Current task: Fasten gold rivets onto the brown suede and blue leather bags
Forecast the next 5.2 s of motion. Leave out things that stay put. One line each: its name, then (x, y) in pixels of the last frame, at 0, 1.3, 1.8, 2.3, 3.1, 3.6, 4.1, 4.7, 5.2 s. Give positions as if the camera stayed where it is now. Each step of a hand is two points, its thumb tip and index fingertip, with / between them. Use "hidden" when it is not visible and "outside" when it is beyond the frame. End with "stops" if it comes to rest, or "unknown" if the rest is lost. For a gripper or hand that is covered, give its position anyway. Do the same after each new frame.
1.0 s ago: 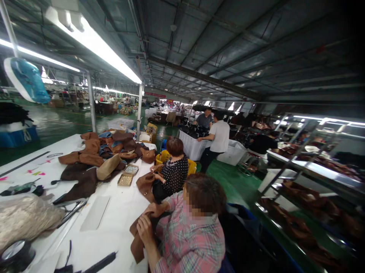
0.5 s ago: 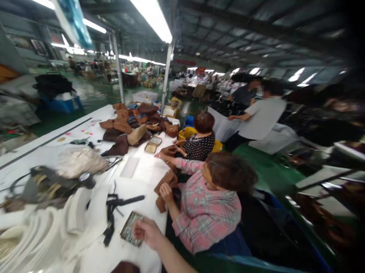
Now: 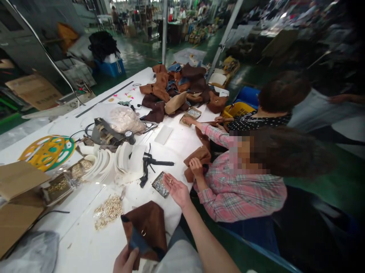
small gold rivet: hidden hidden hidden (165, 187) hidden hidden (150, 216) (150, 216) (146, 220)
left hand: (140, 244)/(137, 258) (134, 244)/(129, 236) (139, 232)/(140, 233) (133, 232)/(136, 234) (133, 204)/(147, 205) (139, 214)/(148, 217) (142, 218)/(147, 216) (141, 217)/(146, 214) (144, 217)/(148, 225)

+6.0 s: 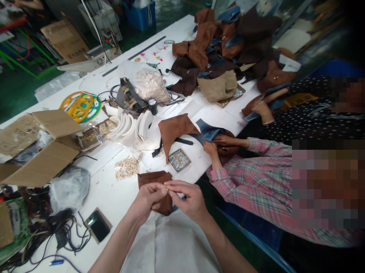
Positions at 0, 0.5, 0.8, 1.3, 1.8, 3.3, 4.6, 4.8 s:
left hand: (167, 189)/(169, 192) (166, 188)/(167, 192) (166, 188)/(166, 193) (165, 187)/(166, 190) (167, 187)/(168, 188) (152, 176)/(164, 177) (151, 184)/(157, 187) (145, 187)/(149, 190)
right hand: (171, 192)/(166, 188) (171, 192)/(166, 189) (170, 192)/(166, 190) (169, 190)/(165, 188) (171, 187)/(169, 185) (165, 188)/(159, 181) (180, 160)/(179, 158) (180, 168)/(178, 167)

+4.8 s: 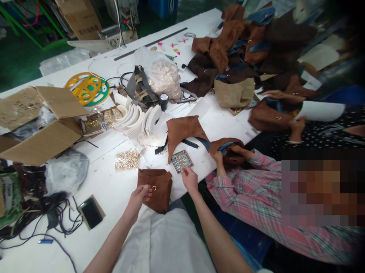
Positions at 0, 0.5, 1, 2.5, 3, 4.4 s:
brown suede bag with blue lining and gold ring: (156, 190) (152, 193) (147, 192) (139, 198) (143, 191) (149, 189)
left hand: (148, 186)/(150, 188) (139, 195)/(138, 193) (143, 201)/(134, 187) (132, 204)/(131, 207) (129, 198)/(129, 204) (142, 193)/(141, 199)
right hand: (184, 171)/(182, 168) (154, 191)/(167, 176) (140, 214)/(139, 213) (146, 196)/(154, 204) (185, 170)/(184, 168) (181, 161)/(180, 161)

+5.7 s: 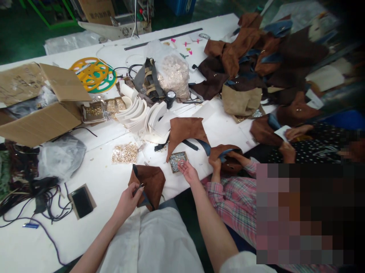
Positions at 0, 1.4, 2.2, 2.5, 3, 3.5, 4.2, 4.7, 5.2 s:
brown suede bag with blue lining and gold ring: (148, 186) (148, 187) (148, 186) (147, 187) (148, 187) (144, 188) (141, 188) (136, 186) (137, 185)
left hand: (143, 187)/(140, 192) (144, 188)/(141, 193) (144, 187)/(141, 192) (143, 188)/(140, 193) (140, 191)/(137, 195) (129, 199)/(128, 203) (126, 200)/(124, 203) (123, 191)/(125, 191) (123, 188)/(130, 190)
right hand: (187, 160)/(182, 161) (185, 162)/(183, 161) (181, 164)/(182, 162) (185, 161)/(183, 159) (176, 165)/(174, 164) (132, 189)/(133, 189) (127, 182)/(125, 182) (134, 190)/(130, 186) (118, 213)/(112, 212)

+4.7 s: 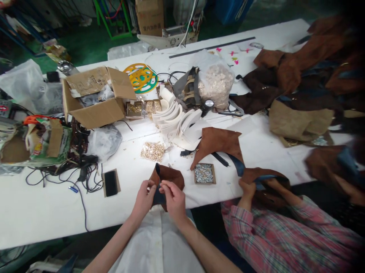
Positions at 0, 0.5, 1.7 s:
left hand: (154, 185)/(155, 186) (156, 183)/(161, 186) (161, 191)/(164, 191)
right hand: (165, 188)/(162, 183) (150, 204)/(146, 201) (174, 185)/(173, 185)

